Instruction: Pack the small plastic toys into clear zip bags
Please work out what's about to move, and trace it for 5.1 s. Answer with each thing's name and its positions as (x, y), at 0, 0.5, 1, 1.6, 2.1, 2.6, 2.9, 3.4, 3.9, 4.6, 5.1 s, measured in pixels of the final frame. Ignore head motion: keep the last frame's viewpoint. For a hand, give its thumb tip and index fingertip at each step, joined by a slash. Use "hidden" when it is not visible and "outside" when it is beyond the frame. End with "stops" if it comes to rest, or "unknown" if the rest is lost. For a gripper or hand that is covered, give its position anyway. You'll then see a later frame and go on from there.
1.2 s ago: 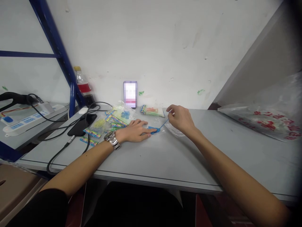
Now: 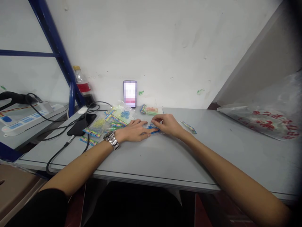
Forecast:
blue stretchy plastic toy: (154, 129) (154, 129) (154, 128) (154, 128) (154, 128) (154, 129) (154, 129) (154, 128) (156, 121) (151, 118) (149, 117)
small clear zip bag: (153, 130) (154, 130) (154, 129) (154, 129) (154, 129) (153, 129) (154, 129) (154, 129) (154, 118) (151, 117) (150, 115)
left hand: (152, 135)/(158, 130) (151, 134)/(158, 131) (151, 134)/(158, 131) (151, 135)/(157, 130) (151, 135)/(157, 131) (151, 135)/(157, 131) (152, 135)/(156, 131) (151, 135)/(157, 130) (147, 124)/(150, 122) (147, 112)/(146, 117) (144, 115)/(142, 116)
right hand: (153, 121)/(152, 125) (155, 116)/(152, 120) (161, 120)/(160, 123) (162, 126)/(161, 127) (161, 127)/(159, 127) (159, 122)/(161, 126) (160, 127)/(160, 126) (158, 123)/(160, 125) (161, 115)/(162, 116) (155, 113)/(161, 115) (157, 115)/(159, 113)

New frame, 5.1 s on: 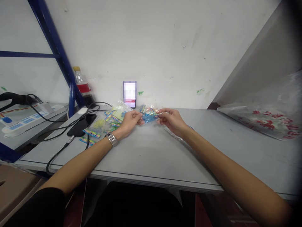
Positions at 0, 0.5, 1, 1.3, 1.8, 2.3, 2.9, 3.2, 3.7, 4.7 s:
blue stretchy plastic toy: (149, 117) (149, 116) (148, 115) (148, 116) (148, 116) (149, 117) (149, 123) (148, 124) (149, 120) (148, 116)
small clear zip bag: (150, 115) (149, 115) (149, 115) (149, 116) (148, 116) (149, 117) (149, 123) (149, 124) (149, 122) (148, 118)
left hand: (144, 115)/(142, 116) (142, 115)/(142, 112) (141, 115)/(141, 112) (140, 115)/(140, 113) (144, 115)/(140, 114) (146, 114)/(139, 111) (150, 118)/(147, 120) (151, 118)/(147, 120) (149, 115)/(145, 119) (150, 118)/(146, 120)
right hand: (157, 115)/(158, 114) (156, 116)/(158, 113) (157, 116)/(158, 115) (158, 115)/(157, 115) (152, 118)/(156, 116) (153, 118)/(157, 116) (150, 120)/(150, 119) (149, 121)/(150, 123) stops

